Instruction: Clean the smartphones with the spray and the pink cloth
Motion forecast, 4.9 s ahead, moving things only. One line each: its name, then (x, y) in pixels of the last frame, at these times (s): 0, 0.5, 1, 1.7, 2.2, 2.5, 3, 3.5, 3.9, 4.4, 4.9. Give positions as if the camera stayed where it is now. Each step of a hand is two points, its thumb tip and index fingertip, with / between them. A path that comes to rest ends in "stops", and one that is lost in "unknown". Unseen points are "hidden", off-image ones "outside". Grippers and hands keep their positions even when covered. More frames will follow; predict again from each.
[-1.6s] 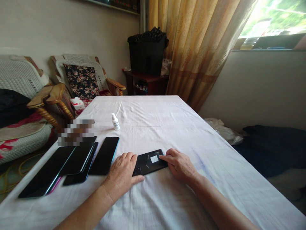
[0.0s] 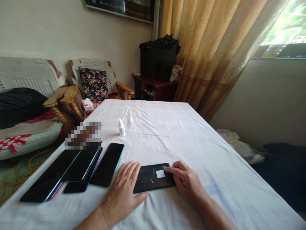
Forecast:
left hand: (144, 192)/(142, 165) (141, 190)/(139, 165) (137, 191)/(138, 166) (134, 192)/(139, 167) (135, 191)/(140, 167) (139, 192)/(140, 168) (138, 194)/(140, 167) (137, 192)/(140, 169) (139, 193)/(140, 170) (135, 188)/(140, 170) (135, 187)/(140, 171)
right hand: (175, 172)/(165, 170) (178, 184)/(166, 185) (168, 186)/(158, 183) (158, 191)/(151, 188) (162, 193)/(153, 188) (156, 192)/(150, 189) (156, 189)/(149, 183) (159, 193)/(150, 185) (153, 189)/(146, 186) (147, 198)/(143, 195) (146, 199)/(145, 200)

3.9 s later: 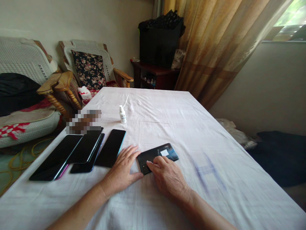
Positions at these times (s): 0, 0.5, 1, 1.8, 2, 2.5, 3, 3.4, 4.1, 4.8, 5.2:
left hand: (141, 173)/(142, 154) (137, 169)/(142, 154) (137, 169)/(142, 154) (135, 166)/(143, 155) (135, 166)/(143, 155) (142, 171)/(145, 153) (150, 171)/(149, 158) (150, 167)/(148, 159) (150, 168)/(148, 159) (146, 167)/(145, 160) (144, 164)/(146, 159)
right hand: (154, 169)/(148, 167) (149, 176)/(145, 174) (148, 178)/(147, 178) (153, 182)/(150, 181) (162, 179)/(155, 178) (173, 177)/(160, 169) (184, 167)/(173, 157) (173, 170)/(160, 158) (186, 158)/(176, 149) (183, 153)/(175, 148) (183, 152)/(175, 147)

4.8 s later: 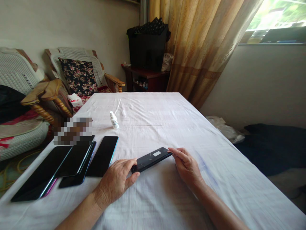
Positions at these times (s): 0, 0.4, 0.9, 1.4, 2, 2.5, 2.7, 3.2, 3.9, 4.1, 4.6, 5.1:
black smartphone with white sticker: (151, 160) (151, 159) (146, 151) (146, 150) (148, 155) (149, 155) (148, 154) (160, 144) (173, 138) (173, 138) (145, 148) (148, 156)
pink cloth: (170, 152) (170, 150) (166, 150) (163, 150) (165, 156) hidden hidden hidden hidden hidden hidden (173, 155)
left hand: (139, 172)/(139, 165) (137, 170)/(139, 164) (131, 153)/(133, 157) (126, 152)/(129, 147) (132, 163)/(131, 145) (130, 155)/(130, 145) (129, 153)/(130, 145) (128, 157)/(131, 151) (128, 158)/(131, 151) (128, 157)/(131, 152) (131, 149)/(131, 141) (130, 161)/(133, 158)
right hand: (175, 154)/(167, 149) (175, 153)/(168, 149) (170, 144)/(164, 136) (166, 141)/(162, 141) (166, 147)/(163, 149) (160, 159)/(159, 150) (158, 168)/(158, 153) (164, 155)/(171, 151) (177, 146)/(184, 148) (176, 147)/(183, 147) (163, 149)/(157, 143) (169, 155)/(164, 148)

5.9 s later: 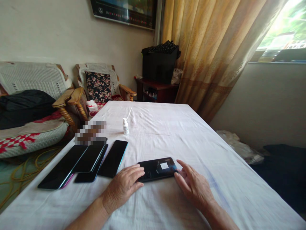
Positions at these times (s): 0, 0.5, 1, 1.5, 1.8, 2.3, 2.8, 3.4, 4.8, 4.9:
black smartphone with white sticker: (157, 169) (157, 169) (157, 168) (159, 166) (159, 161) (166, 161) (205, 149) (200, 148) (205, 148) (205, 148)
teal-backed smartphone: (113, 158) (113, 158) (113, 158) (113, 158) (113, 158) (113, 158) (113, 158) (116, 154) (128, 158) (128, 157)
pink cloth: (182, 173) (184, 173) (190, 176) (196, 179) (200, 181) hidden hidden hidden (165, 160) (165, 160)
left hand: (143, 182)/(145, 174) (142, 181)/(145, 174) (142, 181)/(145, 173) (142, 177)/(145, 170) (142, 165)/(145, 162) (148, 159)/(152, 155) (132, 164)/(138, 156) (124, 166)/(121, 153) (127, 170)/(132, 154) (125, 169)/(132, 154)
right hand: (177, 172)/(176, 163) (180, 167)/(178, 168) (180, 169)/(173, 169) (175, 159)/(169, 160) (183, 158)/(179, 159) (182, 163)/(179, 162) (211, 158)/(209, 154) (201, 157)/(200, 154) (162, 158)/(159, 157) (162, 158)/(159, 158)

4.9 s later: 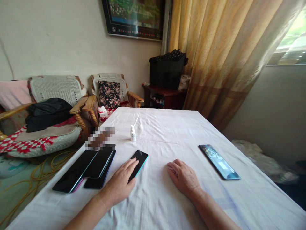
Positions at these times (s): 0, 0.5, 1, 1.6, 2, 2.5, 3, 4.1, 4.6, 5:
teal-backed smartphone: (135, 165) (122, 159) (127, 161) stops
small white spray bottle: (133, 134) (133, 134) (133, 134) (133, 134) (134, 133) (150, 153) (153, 164) (151, 176) stops
pink cloth: (173, 170) (173, 170) hidden hidden hidden (175, 166) (174, 175) (175, 177) stops
left hand: (132, 177)/(139, 162) (116, 155)/(121, 148) (121, 158)/(125, 152) (130, 143)/(128, 137) (136, 136)/(135, 134) (150, 158)/(148, 143) (155, 168)/(155, 163) (155, 166)/(156, 157) (156, 166)/(158, 159) (156, 167)/(157, 160)
right hand: (170, 169)/(167, 168) (170, 168)/(167, 168) (170, 168)/(167, 168) (173, 169)/(169, 170) (174, 164)/(168, 164) (175, 163)/(171, 165) (169, 157)/(169, 161) (167, 160)/(167, 160) stops

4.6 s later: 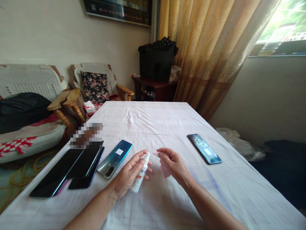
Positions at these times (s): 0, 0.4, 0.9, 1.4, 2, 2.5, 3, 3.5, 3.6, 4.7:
small white spray bottle: (140, 172) (138, 173) (141, 172) (141, 172) (144, 165) (144, 166) (145, 165) (146, 165) (145, 165) (115, 131)
pink cloth: (164, 168) (163, 169) (164, 169) (163, 170) (161, 174) (160, 175) (160, 175) (160, 174) (160, 175) (161, 172)
left hand: (145, 160)/(147, 152) (144, 161)/(146, 153) (148, 163)/(149, 154) (146, 161)/(148, 152) (147, 165)/(151, 155) (146, 165)/(151, 158) (145, 164)/(151, 156) (145, 165)/(152, 158) (145, 165)/(152, 159) (121, 130)/(112, 120)
right hand: (156, 152)/(156, 153) (155, 153)/(156, 154) (156, 153)/(156, 154) (156, 154)/(155, 155) (153, 156)/(153, 159) (152, 158)/(151, 161) (152, 159)/(151, 161) (152, 159)/(151, 161) (152, 159)/(151, 161) (153, 156)/(153, 158)

